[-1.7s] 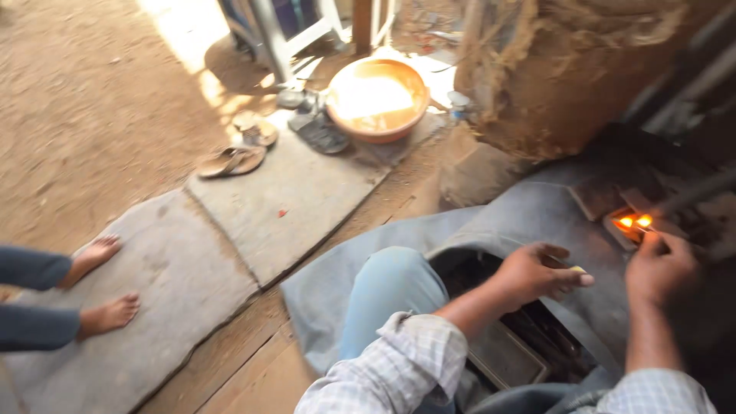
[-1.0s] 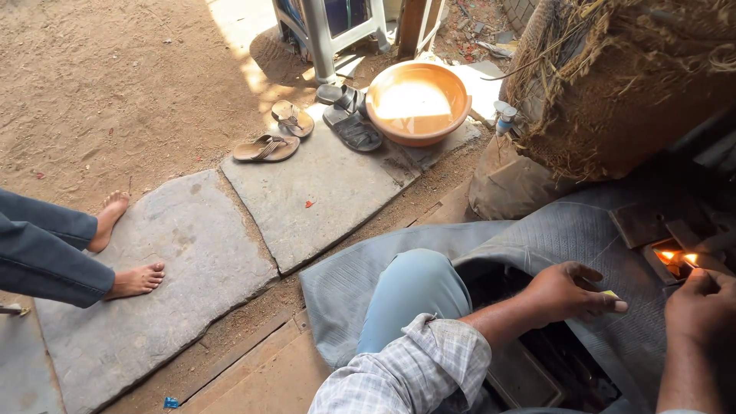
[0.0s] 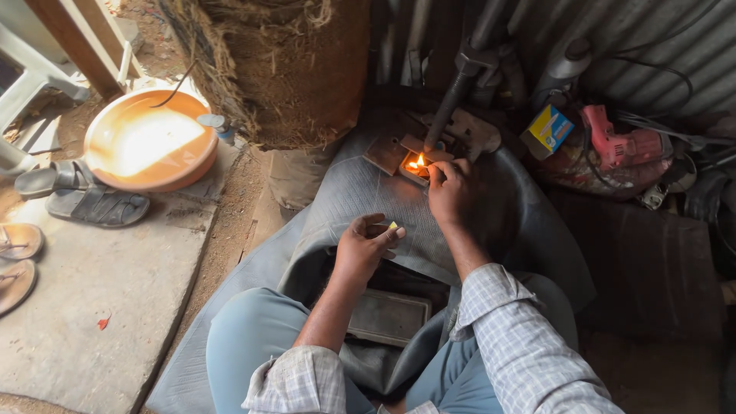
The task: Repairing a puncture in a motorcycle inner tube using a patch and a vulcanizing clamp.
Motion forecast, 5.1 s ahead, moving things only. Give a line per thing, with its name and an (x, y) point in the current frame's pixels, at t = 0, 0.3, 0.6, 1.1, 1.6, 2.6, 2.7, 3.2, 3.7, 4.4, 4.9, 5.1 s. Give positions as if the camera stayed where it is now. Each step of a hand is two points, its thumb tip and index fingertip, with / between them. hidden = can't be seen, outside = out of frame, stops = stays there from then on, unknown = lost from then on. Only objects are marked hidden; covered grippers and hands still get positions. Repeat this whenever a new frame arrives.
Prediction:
matchstick: (424, 167) (442, 156) (449, 138) hidden hidden hidden hidden hidden hidden hidden hidden hidden
small yellow matchbox: (391, 228) (391, 228) (391, 229) (391, 231) hidden hidden hidden (377, 304) hidden hidden hidden hidden
rectangular metal tin with lid: (388, 317) (388, 317) (388, 317) (388, 317) (388, 317) (383, 297) (385, 296) (389, 296) (385, 299) (387, 287) (376, 315) (381, 319)
left hand: (400, 228)/(385, 217) (403, 230)/(384, 218) (401, 232)/(385, 217) (403, 233)/(384, 220) (361, 224)/(355, 219) (403, 325)/(397, 313) (393, 324)/(386, 311) (357, 340)/(349, 325) (367, 345)/(363, 339) (363, 314)/(356, 326) (369, 316)/(359, 308) (367, 304)/(359, 302)
right hand: (431, 167)/(435, 168) (451, 152)/(453, 155) (458, 134)/(464, 136) (463, 137)/(467, 139) (374, 289)/(374, 282) (412, 336)/(401, 326) (415, 338)/(406, 322) (422, 342)/(421, 337) (427, 344)/(427, 339) (388, 322)/(386, 307) (372, 327)/(374, 309) (380, 315)/(380, 291)

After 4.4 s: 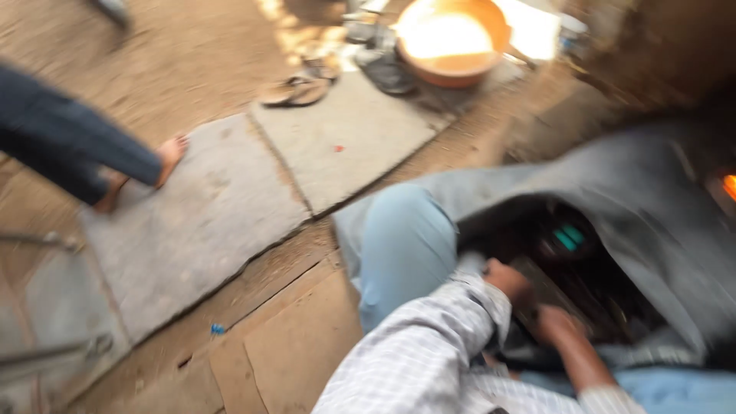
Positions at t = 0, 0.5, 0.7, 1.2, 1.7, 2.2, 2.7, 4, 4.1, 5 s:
rectangular metal tin with lid: (543, 293) (521, 304) (526, 310) (525, 308) (514, 311) (526, 312) (530, 318) stops
left hand: (497, 298)/(482, 302) (517, 299)/(510, 286) (521, 289)/(512, 281) (509, 290)/(508, 283) (544, 278)/(541, 263) (537, 272)/(536, 261) (553, 286)/(555, 261) (557, 287)/(564, 262) (557, 287)/(562, 262) (544, 288)/(550, 268)
right hand: (525, 320)/(530, 308) (512, 310)/(521, 299) (532, 305)/(543, 287) (539, 308)/(550, 292) (543, 320)/(553, 305) (548, 319)/(555, 302) outside unknown

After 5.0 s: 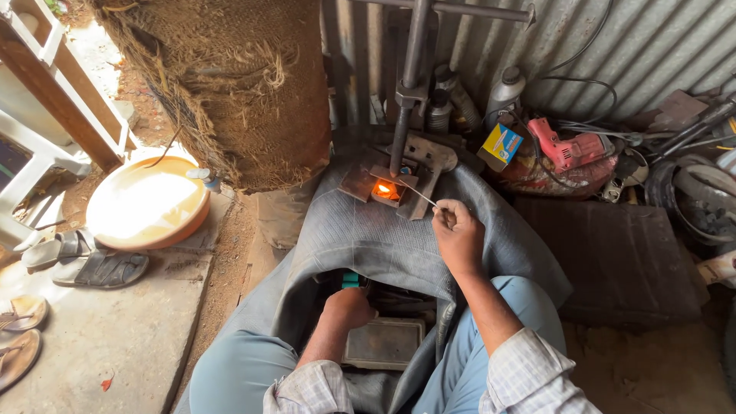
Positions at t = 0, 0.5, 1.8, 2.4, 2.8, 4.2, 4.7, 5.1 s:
thin metal rod: (419, 193) (408, 206) (410, 203) (410, 205) (409, 203) (435, 187) (432, 165) (423, 166)
right hand: (436, 212)/(439, 206) (425, 215)/(428, 211) (421, 217)/(425, 213) (426, 211)/(429, 205) (423, 206)/(426, 201) (453, 195)/(458, 191) (449, 167)/(448, 161) (435, 166)/(434, 161)

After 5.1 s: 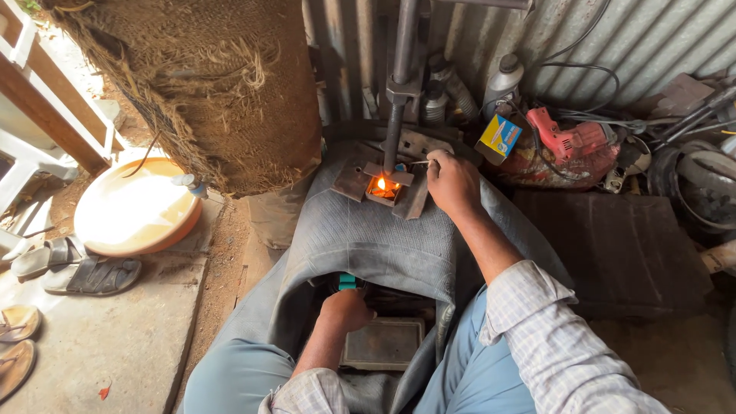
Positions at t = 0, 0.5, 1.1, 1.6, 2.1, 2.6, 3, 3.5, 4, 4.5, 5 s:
thin metal rod: (419, 162) (417, 163) (417, 165) (417, 161) (414, 155) (416, 161) (419, 170) (439, 154) (480, 51) (447, 41) hidden
right hand: (431, 162)/(430, 157) (432, 161)/(430, 159) (431, 162)/(429, 159) (433, 160)/(432, 158) (424, 153)/(423, 150) (425, 157)/(425, 155) (439, 164)/(439, 162) (456, 159)/(456, 153) (510, 59)/(510, 51) (476, 31)/(475, 29) (429, 24)/(432, 10)

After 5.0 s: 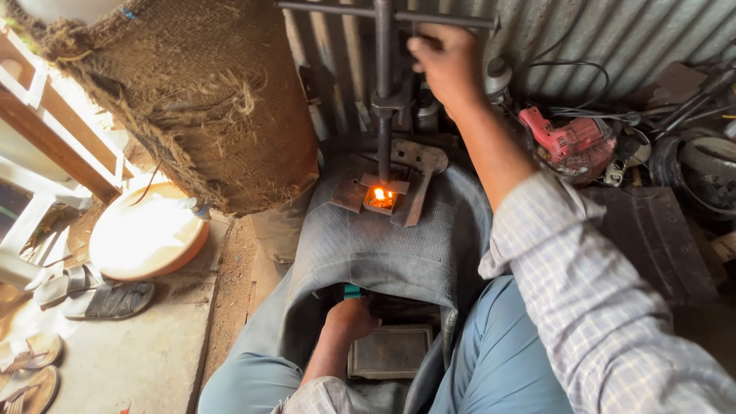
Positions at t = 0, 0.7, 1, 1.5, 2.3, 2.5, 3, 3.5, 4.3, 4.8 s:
right hand: (413, 41)/(415, 27) (469, 221)/(473, 211) (465, 224)/(467, 212) stops

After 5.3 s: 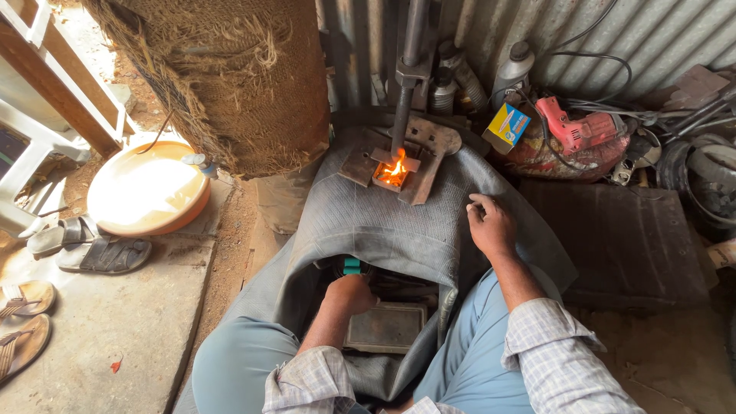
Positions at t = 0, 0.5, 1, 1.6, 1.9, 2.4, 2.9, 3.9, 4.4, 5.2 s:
thin metal rod: hidden hidden hidden hidden hidden hidden hidden outside (476, 85) (408, 192)
right hand: (470, 206)/(472, 197) (469, 206)/(472, 197) (469, 205)/(472, 196) (470, 206)/(472, 196) (468, 206)/(471, 197) (464, 90)/(469, 77) (417, 44)/(410, 29) outside (517, 62)/(514, 68) (414, 210)/(414, 202)

